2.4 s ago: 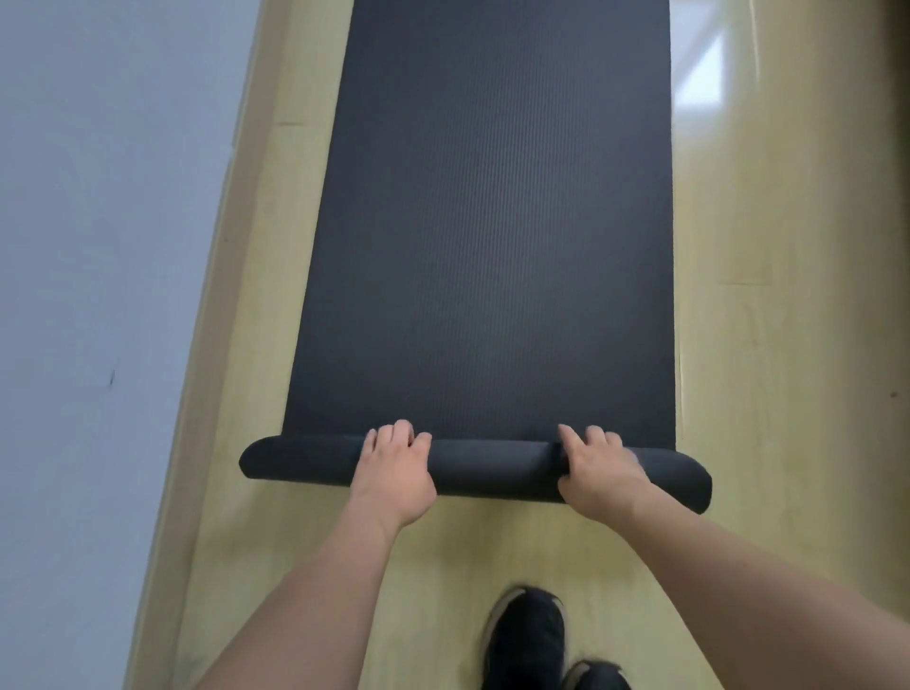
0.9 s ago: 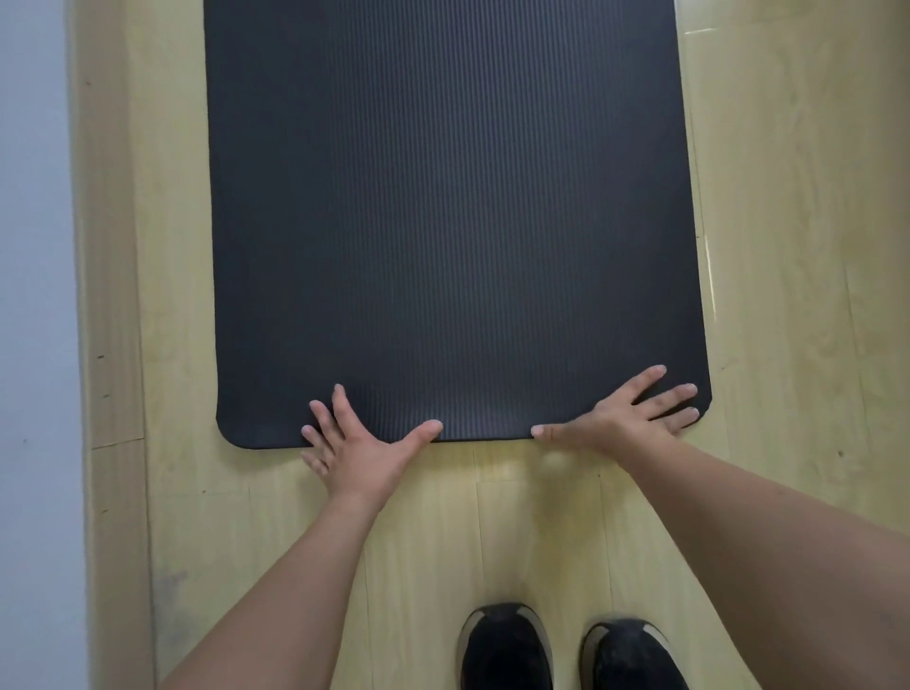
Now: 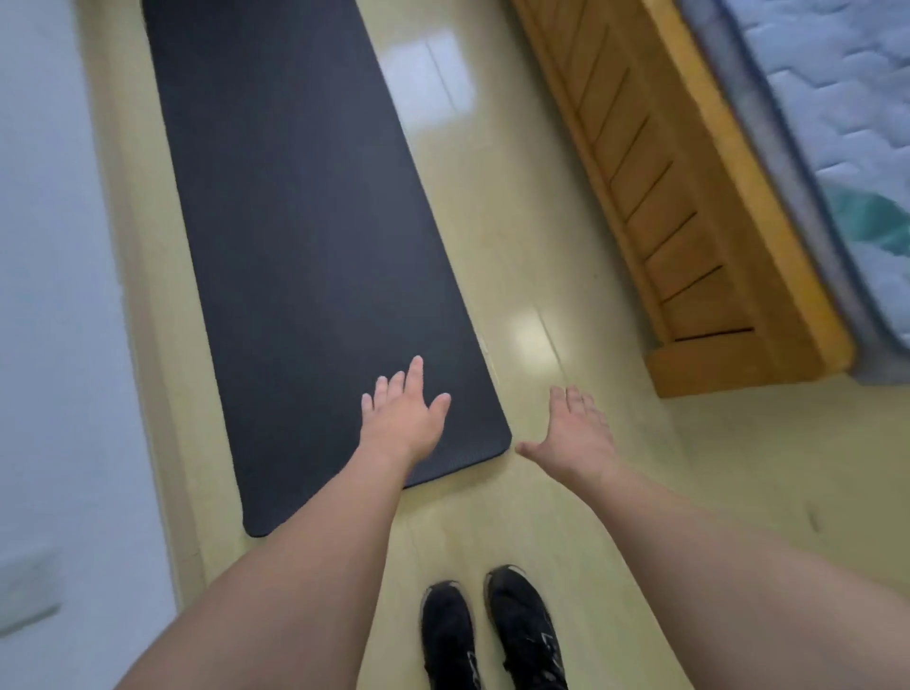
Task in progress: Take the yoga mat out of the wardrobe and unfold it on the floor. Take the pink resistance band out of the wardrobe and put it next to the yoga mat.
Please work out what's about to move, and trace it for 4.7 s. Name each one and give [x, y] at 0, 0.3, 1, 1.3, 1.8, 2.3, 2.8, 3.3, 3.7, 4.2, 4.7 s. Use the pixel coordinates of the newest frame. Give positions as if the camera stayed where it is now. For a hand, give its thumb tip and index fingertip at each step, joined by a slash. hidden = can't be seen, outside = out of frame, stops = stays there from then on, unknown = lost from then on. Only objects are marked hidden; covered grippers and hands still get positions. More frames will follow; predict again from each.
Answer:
left hand: [442, 390]/[411, 355] [833, 320]/[718, 223] unknown
right hand: [513, 434]/[560, 377] outside unknown

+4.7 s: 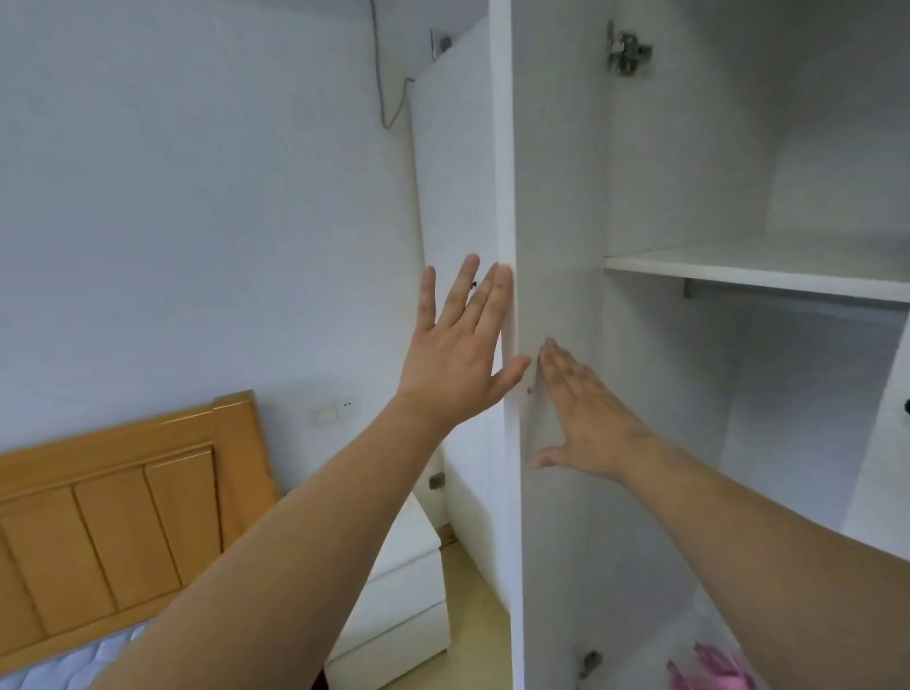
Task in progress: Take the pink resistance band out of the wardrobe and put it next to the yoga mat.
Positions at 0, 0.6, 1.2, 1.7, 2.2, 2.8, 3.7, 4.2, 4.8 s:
white wardrobe door with black knob: [557, 341] [519, 320] [506, 337] [569, 297] stops
white wardrobe door with black knob: [884, 469] [884, 469] [884, 469] [884, 469] outside outside outside hidden hidden
left hand: [527, 351]/[498, 268] [408, 319]/[390, 268] [444, 312]/[422, 270] [685, 315]/[660, 264] [902, 403]/[895, 348] [872, 435]/[876, 375] outside unknown
right hand: [522, 456]/[549, 344] [430, 385]/[453, 300] [480, 358]/[475, 290] [815, 226]/[843, 137] outside outside unknown

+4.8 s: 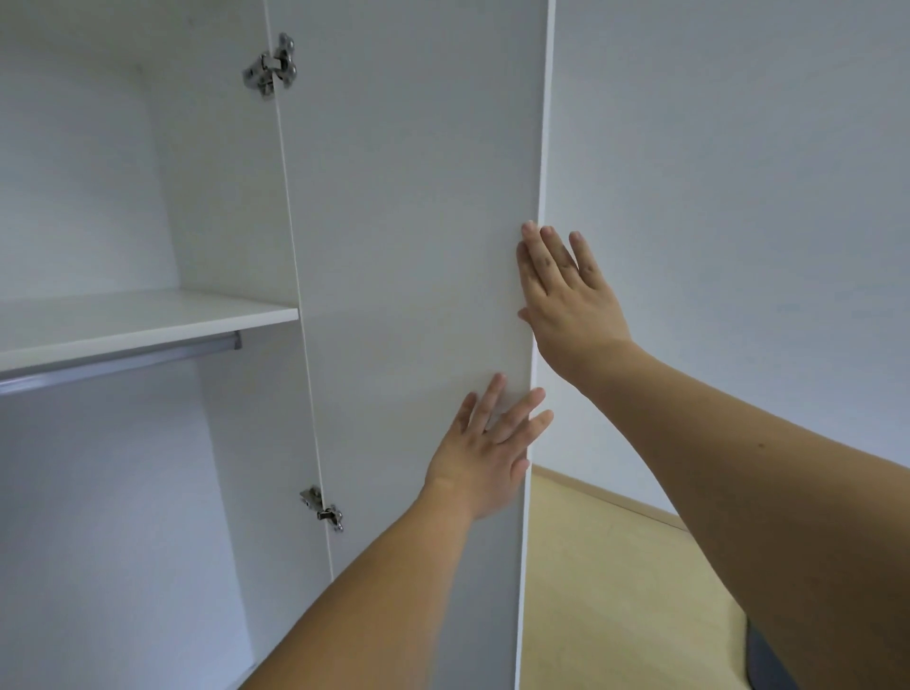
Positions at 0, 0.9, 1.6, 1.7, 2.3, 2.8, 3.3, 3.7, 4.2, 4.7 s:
white wardrobe door with black knob: [424, 341] [370, 426] stops
left hand: [525, 451]/[545, 404] [164, 589]/[150, 529] outside outside outside outside outside outside outside outside
right hand: [524, 296]/[528, 232] [189, 496]/[186, 428] outside outside outside outside outside outside outside outside

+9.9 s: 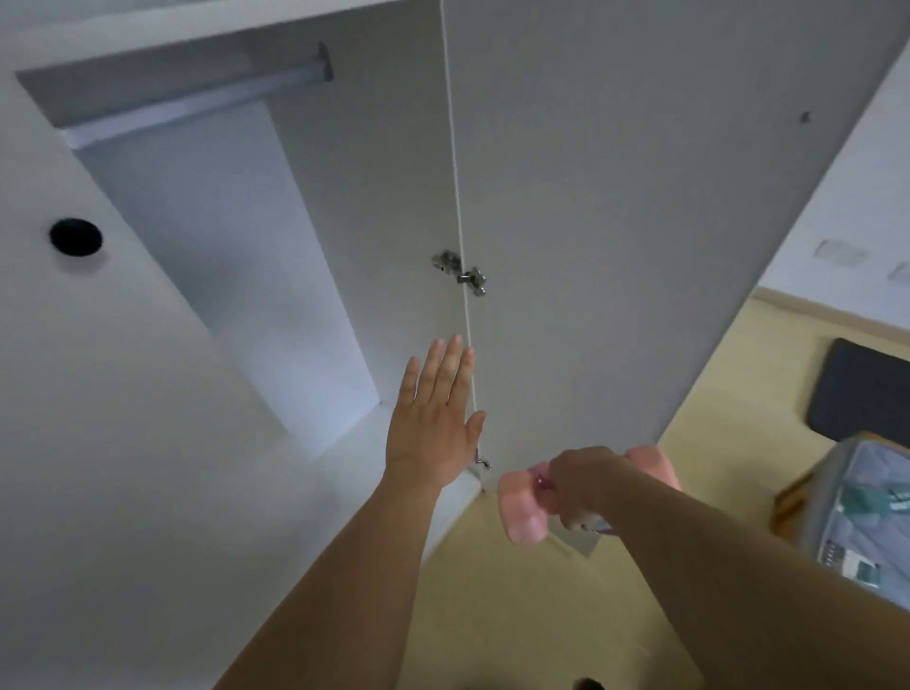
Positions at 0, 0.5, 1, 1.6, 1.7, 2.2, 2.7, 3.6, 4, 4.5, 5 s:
white wardrobe door with black knob: [626, 242] [626, 242] [604, 175] [531, 241] [503, 253] [386, 298] [364, 271] [338, 245] [338, 245] [338, 245] hidden
pink resistance band and dumbbell bundle: [583, 494] [804, 539] [822, 501] [766, 505] [738, 504] [594, 493] [515, 466] [524, 404] [636, 323] [764, 263] [789, 244]
left hand: [480, 406]/[461, 346] [702, 428]/[744, 374] [721, 391]/[701, 369] [567, 440]/[559, 383] [553, 450]/[549, 395] [414, 462]/[414, 396] [340, 431]/[345, 375] [402, 415]/[405, 371] [551, 359]/[570, 303] [677, 306]/[701, 246] [728, 268]/[730, 262]
right hand: [575, 515]/[542, 488] [795, 556]/[781, 541] [818, 521]/[802, 509] [767, 522]/[744, 513] [739, 522]/[730, 518] [603, 510]/[596, 510] [519, 479]/[517, 473] [520, 412]/[503, 410] [636, 330]/[625, 334] [758, 266]/[746, 267] [792, 238]/[783, 243]

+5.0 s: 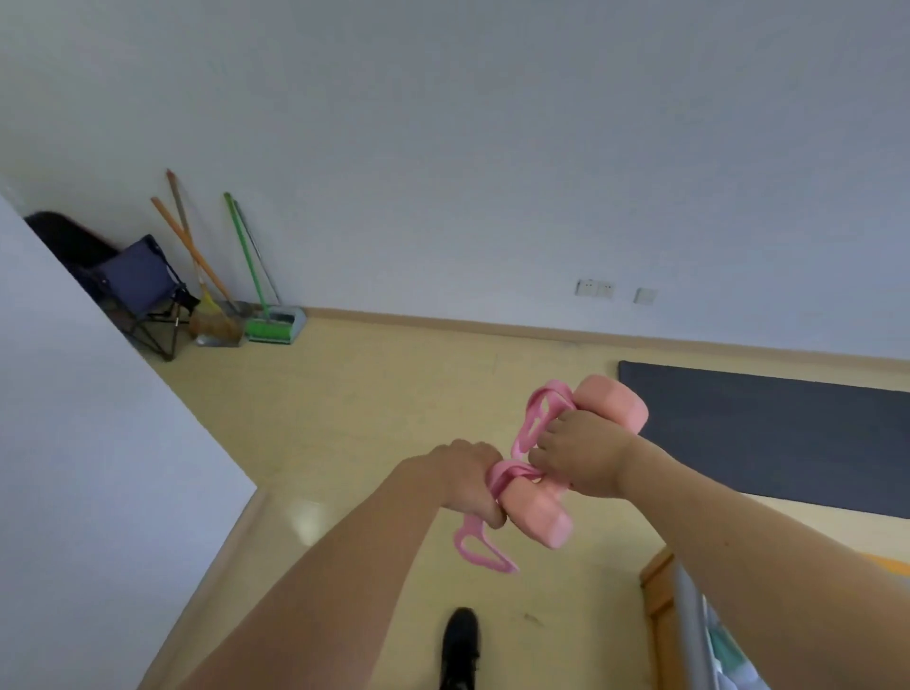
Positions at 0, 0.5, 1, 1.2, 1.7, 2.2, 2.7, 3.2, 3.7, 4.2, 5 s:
pink resistance band and dumbbell bundle: [557, 458] [610, 340] [741, 278] [763, 272] outside outside outside outside outside outside outside
left hand: [493, 526]/[495, 486] [587, 347]/[573, 364] [709, 276]/[704, 283] [731, 269]/[727, 275] [875, 268]/[883, 280] outside outside outside outside outside outside
right hand: [558, 457]/[549, 455] [610, 347]/[602, 346] [729, 286]/[725, 289] [757, 280]/[754, 278] [909, 293]/[905, 297] outside outside outside outside outside outside

